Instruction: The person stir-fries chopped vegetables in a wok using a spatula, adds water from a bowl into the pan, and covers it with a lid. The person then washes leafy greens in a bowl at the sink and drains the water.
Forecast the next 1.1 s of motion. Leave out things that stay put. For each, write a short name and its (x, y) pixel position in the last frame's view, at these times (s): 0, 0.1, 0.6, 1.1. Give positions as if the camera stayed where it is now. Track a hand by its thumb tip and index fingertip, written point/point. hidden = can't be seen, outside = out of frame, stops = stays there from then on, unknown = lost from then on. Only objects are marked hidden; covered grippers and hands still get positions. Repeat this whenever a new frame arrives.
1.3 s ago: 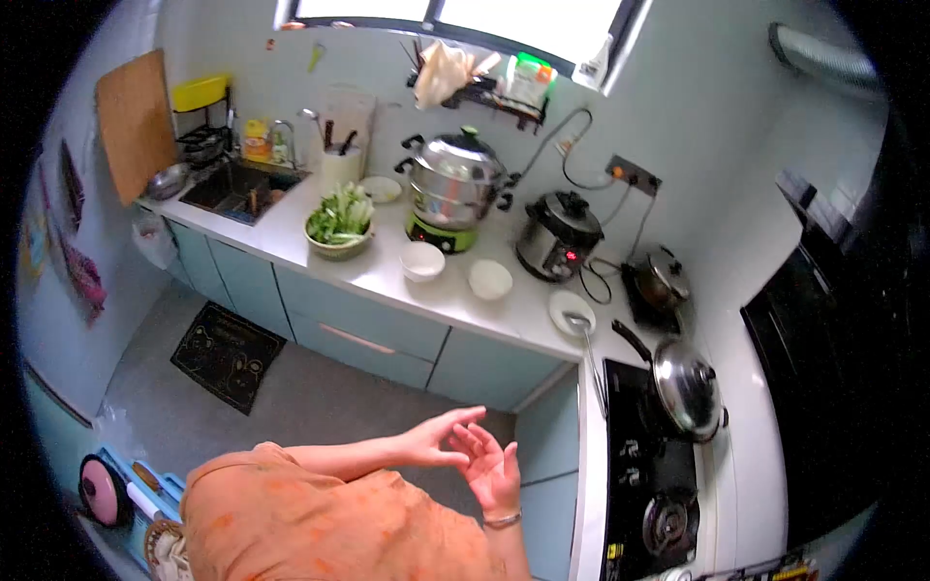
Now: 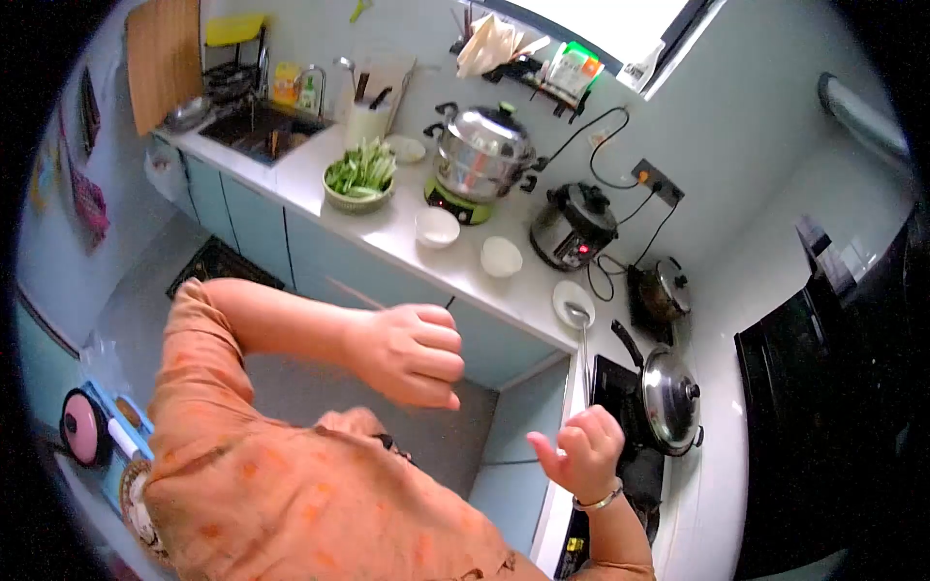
left hand: (455, 401)/(423, 381) (443, 387)/(399, 373) (294, 224)/(237, 250) (160, 124)/(147, 165)
right hand: (529, 436)/(570, 441) (548, 436)/(584, 449) (704, 461)/(682, 505) (696, 458)/(619, 507)

